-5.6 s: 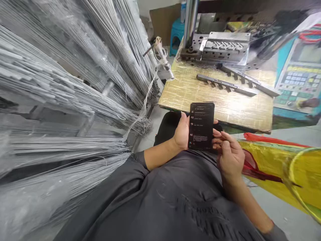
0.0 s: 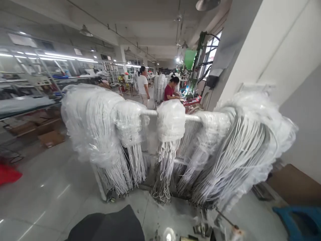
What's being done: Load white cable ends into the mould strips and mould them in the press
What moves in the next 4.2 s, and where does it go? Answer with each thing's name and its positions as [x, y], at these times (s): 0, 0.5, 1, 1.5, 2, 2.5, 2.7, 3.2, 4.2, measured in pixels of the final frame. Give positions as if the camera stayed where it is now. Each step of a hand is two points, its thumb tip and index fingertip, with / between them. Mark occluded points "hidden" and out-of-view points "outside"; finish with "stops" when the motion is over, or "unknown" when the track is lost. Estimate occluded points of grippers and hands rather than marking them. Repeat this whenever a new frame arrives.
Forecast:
small plastic-wrapped bundle of white cables with moulded ends: [170, 133] [170, 133] [170, 133] [171, 130] [170, 127] [187, 117] [183, 137] [167, 135] [156, 122]

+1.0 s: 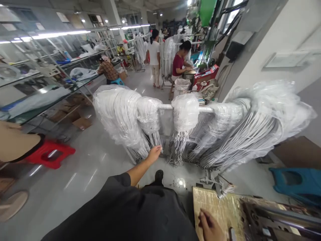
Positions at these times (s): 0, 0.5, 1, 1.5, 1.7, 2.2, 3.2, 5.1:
small plastic-wrapped bundle of white cables with moulded ends: [184, 123] [186, 121] [185, 120] [202, 117] [197, 128] [181, 122] [170, 108] [171, 115]
left hand: [163, 145]/[162, 145] [180, 114]/[184, 114] [189, 109]/[189, 106] [204, 116]/[208, 109] [200, 137]/[201, 132] [185, 137]/[186, 129] [194, 153]/[191, 151] [176, 160]/[176, 157]
right hand: [200, 202]/[199, 201] [192, 116]/[192, 117] [193, 109]/[192, 114] [218, 109]/[215, 114] [207, 132]/[204, 133] [203, 150]/[200, 149] [164, 185]/[163, 183] [174, 161]/[175, 157]

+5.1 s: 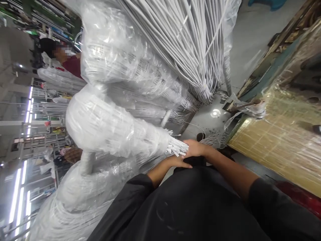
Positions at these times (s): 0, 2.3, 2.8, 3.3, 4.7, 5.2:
small plastic-wrapped bundle of white cables with moulded ends: [123, 133] [127, 163] hidden hidden [38, 207] hidden
right hand: [183, 159]/[181, 151] outside unknown

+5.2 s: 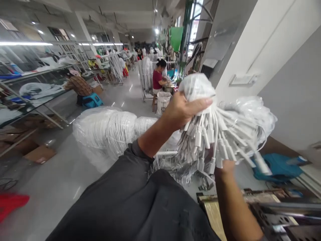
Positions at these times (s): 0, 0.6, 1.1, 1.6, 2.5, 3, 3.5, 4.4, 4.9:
small plastic-wrapped bundle of white cables with moulded ends: [203, 110] [171, 134] [171, 142] [171, 143] [172, 143] [169, 144] [162, 138] [164, 134] [172, 143]
left hand: [214, 103]/[210, 101] [167, 145]/[163, 134] [172, 152]/[167, 142] [169, 155]/[166, 144] [178, 175]/[172, 161] unknown

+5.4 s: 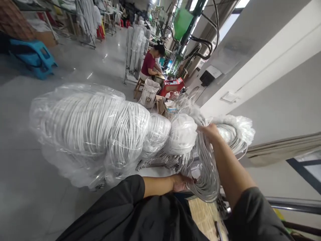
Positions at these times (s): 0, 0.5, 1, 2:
small plastic-wrapped bundle of white cables with moulded ends: [187, 144] [181, 145] [178, 144] [185, 145]
right hand: [197, 125]/[200, 126] [196, 153]/[208, 138] [194, 150]/[204, 138] [182, 141]/[178, 137]

